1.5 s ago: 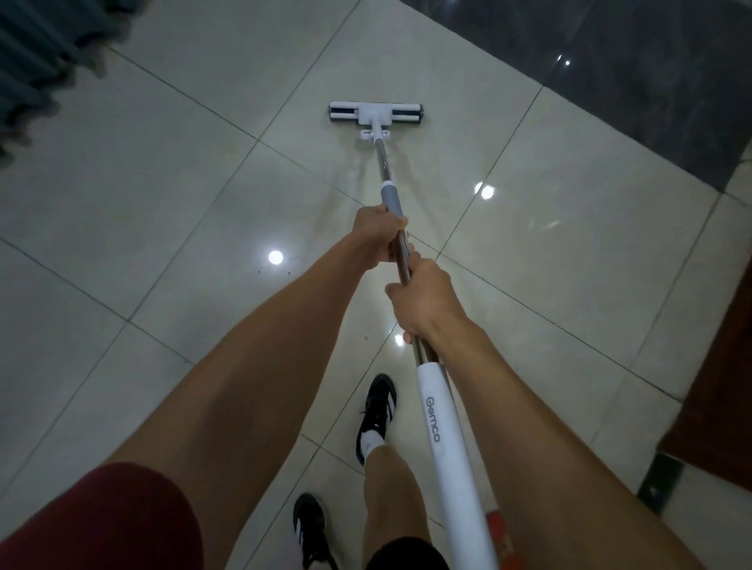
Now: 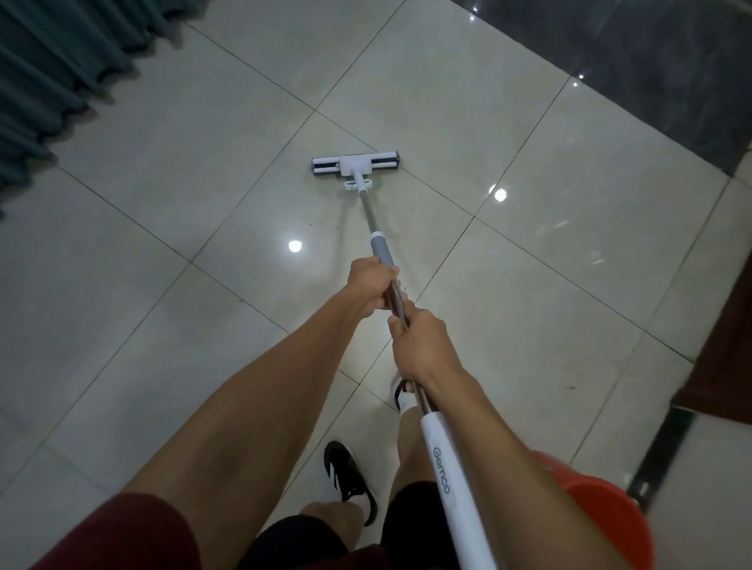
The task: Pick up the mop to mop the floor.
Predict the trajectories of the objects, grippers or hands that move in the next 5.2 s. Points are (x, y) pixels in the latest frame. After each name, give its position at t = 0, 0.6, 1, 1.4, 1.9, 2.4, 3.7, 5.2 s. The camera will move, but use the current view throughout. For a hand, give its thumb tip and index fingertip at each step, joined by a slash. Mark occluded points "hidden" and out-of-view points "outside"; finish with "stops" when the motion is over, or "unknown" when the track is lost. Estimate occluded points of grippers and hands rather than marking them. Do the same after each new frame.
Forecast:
white sponge mop with metal handle: (396, 299) (418, 200) (361, 218) (353, 268) (379, 482) outside (317, 538) outside
left hand: (396, 275)/(394, 274) (417, 186)/(415, 190) (374, 201)/(365, 201) (369, 251)/(362, 250) (402, 451)/(394, 440) outside (353, 524)/(358, 508) outside
right hand: (396, 315)/(398, 310) (424, 207)/(421, 212) (358, 234)/(359, 224) (343, 293)/(345, 288) (355, 550)/(358, 532) outside outside/(287, 552) unknown

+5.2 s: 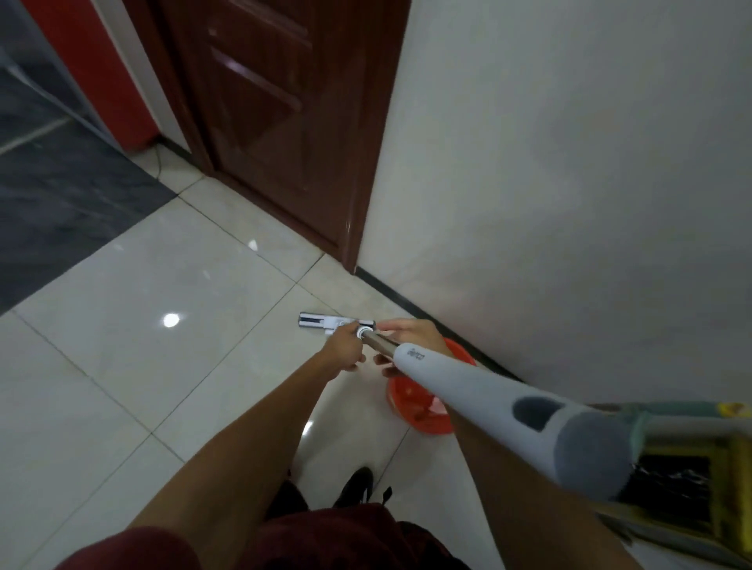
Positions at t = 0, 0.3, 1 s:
white sponge mop with metal handle: (371, 337) (359, 280) (391, 193)
left hand: (362, 327)/(371, 329) (353, 299)/(355, 298) (387, 218)/(392, 217)

